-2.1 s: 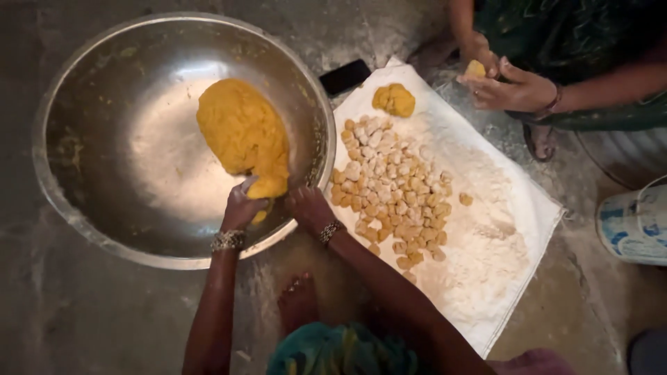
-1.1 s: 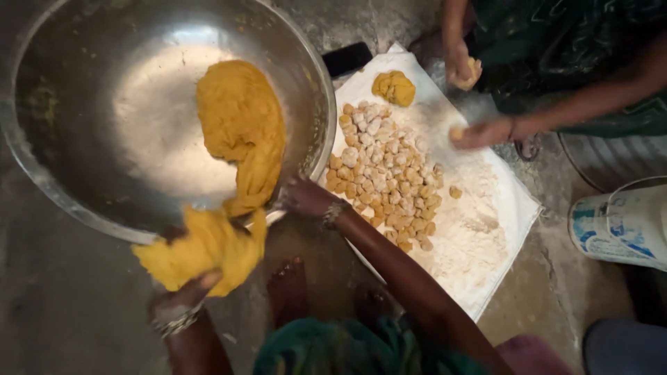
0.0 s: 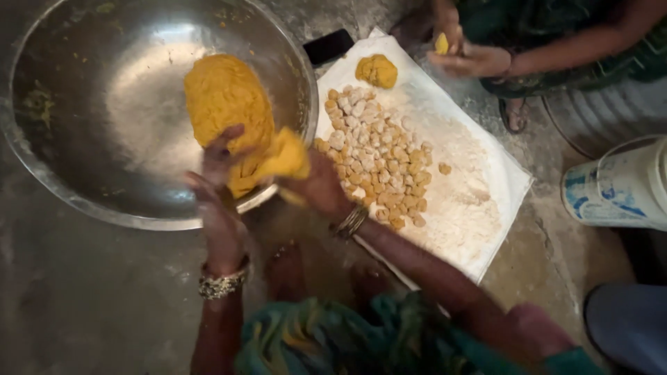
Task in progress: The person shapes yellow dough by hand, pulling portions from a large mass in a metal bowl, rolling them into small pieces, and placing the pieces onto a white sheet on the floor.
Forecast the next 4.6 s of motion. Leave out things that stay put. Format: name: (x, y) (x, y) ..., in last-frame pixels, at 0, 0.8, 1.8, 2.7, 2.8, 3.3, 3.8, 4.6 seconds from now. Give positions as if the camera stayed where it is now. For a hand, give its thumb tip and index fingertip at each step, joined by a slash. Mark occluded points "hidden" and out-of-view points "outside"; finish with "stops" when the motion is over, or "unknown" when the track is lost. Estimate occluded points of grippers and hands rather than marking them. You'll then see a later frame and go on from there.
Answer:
yellow dough portion: (283, 157) (660, 198) (471, 230) (493, 210) (486, 209) (490, 212) (489, 207) (475, 200)
left hand: (184, 181)/(233, 140) (646, 201)/(648, 140) (485, 231)/(478, 220) (506, 231)/(513, 203) (527, 220)/(518, 209) (540, 183)/(531, 197) (550, 177)/(546, 153) (512, 132)/(513, 150)
right hand: (276, 182)/(281, 147) (637, 216)/(630, 191) (456, 248)/(456, 238) (476, 235)/(468, 231) (466, 240)/(455, 232) (452, 251)/(457, 228) (448, 254)/(455, 226) (446, 245)/(448, 227)

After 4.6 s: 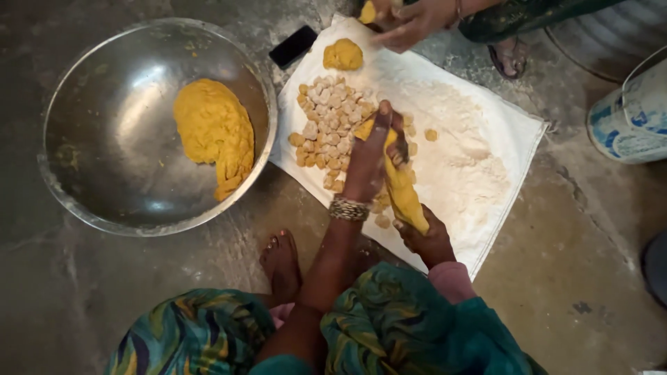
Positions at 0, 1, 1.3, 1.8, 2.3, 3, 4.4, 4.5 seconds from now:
yellow dough portion: (397, 177) (381, 173) (410, 192) (417, 166) (393, 164) (359, 166) (434, 212) (445, 227)
left hand: (381, 106)/(400, 121) (312, 97)/(341, 90) (343, 118)/(369, 119) (394, 142)/(412, 146) (385, 137)/(395, 135) (318, 109)/(329, 125) (415, 143)/(422, 158) (433, 160)/(448, 165)
right hand: (395, 226)/(401, 205) (408, 209)/(420, 183) (435, 201)/(430, 182) (432, 178)/(431, 157) (402, 175)/(394, 189) (370, 194)/(370, 207) (422, 246)/(426, 237) (437, 259)/(442, 253)

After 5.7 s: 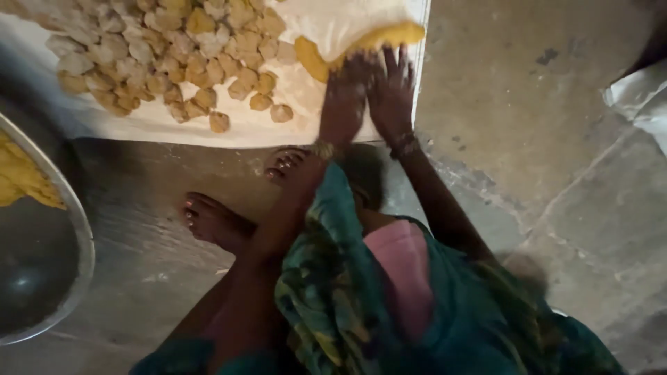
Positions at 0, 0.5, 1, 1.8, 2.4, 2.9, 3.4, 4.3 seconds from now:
yellow dough portion: (360, 47) (338, 34) (308, 85) (298, 88) (229, 120) (258, 113) (269, 118) (323, 119)
left hand: (359, 90)/(365, 58) (341, 48)/(329, 4) (264, 128)/(280, 108) (288, 71)/(281, 59) (166, 79)/(179, 79) unknown
right hand: (368, 84)/(369, 53) (344, 52)/(343, 3) (324, 111)/(316, 75) (304, 56)/(298, 57) (253, 174)/(261, 153) (300, 143)/(314, 117) (315, 139)/(322, 109) (324, 129)/(320, 99)

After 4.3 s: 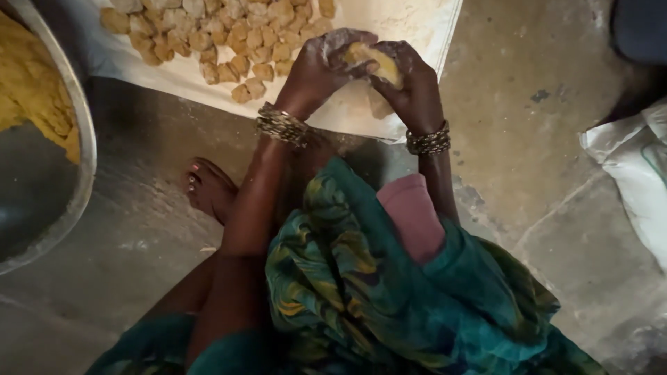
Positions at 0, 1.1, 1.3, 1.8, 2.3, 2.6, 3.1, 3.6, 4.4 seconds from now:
yellow dough portion: (377, 67) (398, 54) (372, 66) (351, 63) (344, 65) (384, 54) (346, 60) (349, 61) (357, 72)
left hand: (364, 67)/(367, 36) (332, 73)/(326, 46) (358, 72)/(348, 28) (353, 64)/(346, 36) (342, 69)/(340, 53) (339, 75)/(338, 60) (338, 58)/(336, 38) (346, 67)/(341, 40) (351, 65)/(350, 44)
right hand: (372, 80)/(383, 43) (386, 45)/(396, 24) (389, 29)/(366, 17) (345, 72)/(360, 47) (355, 70)/(356, 53) (378, 50)/(378, 37) (350, 83)/(349, 34) (343, 66)/(352, 47) (359, 59)/(358, 22)

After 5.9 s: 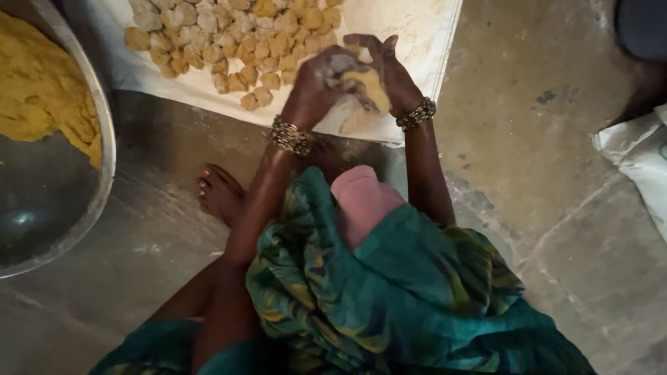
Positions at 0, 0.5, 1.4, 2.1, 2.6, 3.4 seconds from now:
yellow dough portion: (365, 90) (346, 75) (367, 98) (347, 82) (385, 90) (351, 80)
left hand: (362, 86)/(359, 60) (344, 80)/(341, 61) (359, 92)/(362, 70) (344, 87)/(345, 68) (336, 96)/(326, 51) (348, 87)/(343, 72)
right hand: (377, 48)/(352, 39) (347, 83)/(354, 59) (384, 49)/(352, 43) (348, 92)/(352, 74) (392, 65)/(387, 48) (353, 89)/(359, 69)

